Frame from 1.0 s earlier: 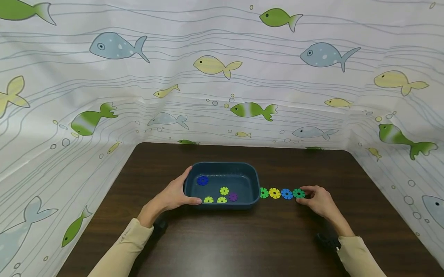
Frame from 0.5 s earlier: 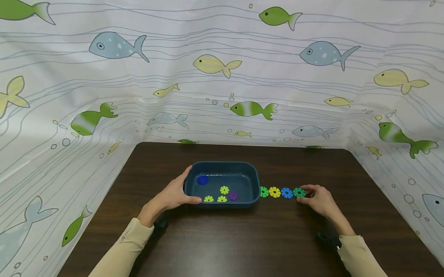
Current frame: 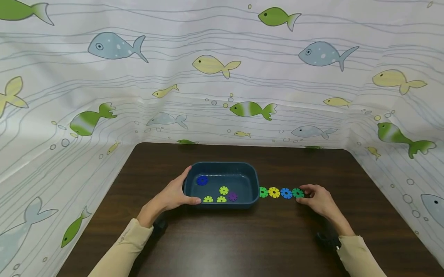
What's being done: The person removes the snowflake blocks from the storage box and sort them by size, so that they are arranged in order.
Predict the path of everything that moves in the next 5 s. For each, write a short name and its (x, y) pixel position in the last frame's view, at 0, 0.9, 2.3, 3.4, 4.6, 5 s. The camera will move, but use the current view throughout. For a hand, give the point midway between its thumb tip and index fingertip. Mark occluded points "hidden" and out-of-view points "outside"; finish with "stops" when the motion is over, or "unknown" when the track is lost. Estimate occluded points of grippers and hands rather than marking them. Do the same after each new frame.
right hand: (297, 195) (253, 182) (194, 184) stops

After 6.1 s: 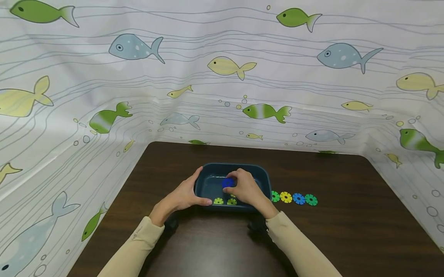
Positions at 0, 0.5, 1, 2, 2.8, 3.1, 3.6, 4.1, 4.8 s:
dark blue snowflake block: (228, 183) (243, 184) (272, 187) (325, 194) (325, 199) stops
right hand: (221, 186) (238, 186) (267, 189) (321, 196) (321, 200) (323, 197) (294, 184) (244, 187) (228, 192)

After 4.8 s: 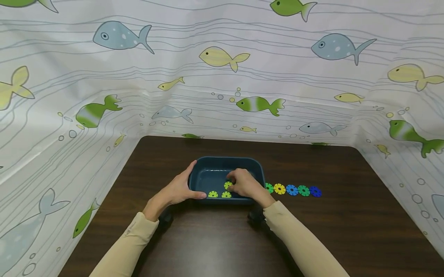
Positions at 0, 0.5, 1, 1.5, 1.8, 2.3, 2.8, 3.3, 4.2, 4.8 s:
small lime snowflake block: (228, 185) (229, 185) (229, 185) (232, 181) (239, 180) (263, 179) (294, 179) (320, 183) (329, 191) (328, 191)
right hand: (222, 186) (222, 187) (222, 188) (225, 184) (233, 183) (257, 181) (290, 182) (316, 185) (326, 192) (326, 192)

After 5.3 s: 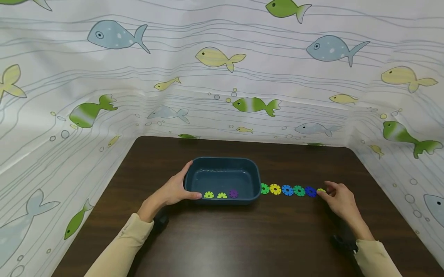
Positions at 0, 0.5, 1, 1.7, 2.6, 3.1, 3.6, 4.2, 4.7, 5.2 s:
small purple snowflake block: (233, 194) (233, 194) (233, 194) (233, 194) (233, 193) (234, 191) (234, 189) (241, 186) (261, 184) (296, 184)
right hand: (320, 188) (288, 177) (240, 182) (230, 191) (228, 195) (228, 194) (228, 193) (235, 188) (256, 187) (291, 186)

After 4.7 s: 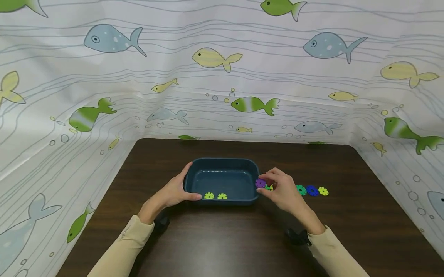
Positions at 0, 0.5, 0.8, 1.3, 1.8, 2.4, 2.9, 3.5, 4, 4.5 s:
small purple snowflake block: (261, 184) (296, 183) (315, 184) (333, 187) (335, 190) stops
right hand: (256, 187) (291, 185) (310, 187) (329, 189) (333, 191) (330, 191) (322, 176) (232, 185) (219, 196) (218, 200)

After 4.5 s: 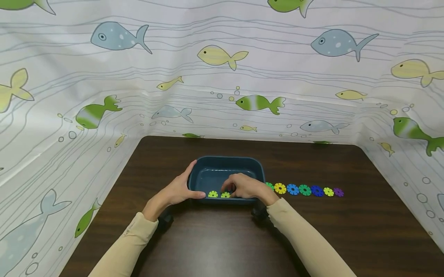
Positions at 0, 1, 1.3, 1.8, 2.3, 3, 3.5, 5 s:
small lime snowflake block: (225, 195) (229, 196) (230, 192) (238, 183) (261, 179) (316, 180) (349, 187) hidden
right hand: (222, 198) (226, 199) (225, 194) (234, 186) (258, 182) (313, 181) (346, 187) (334, 177)

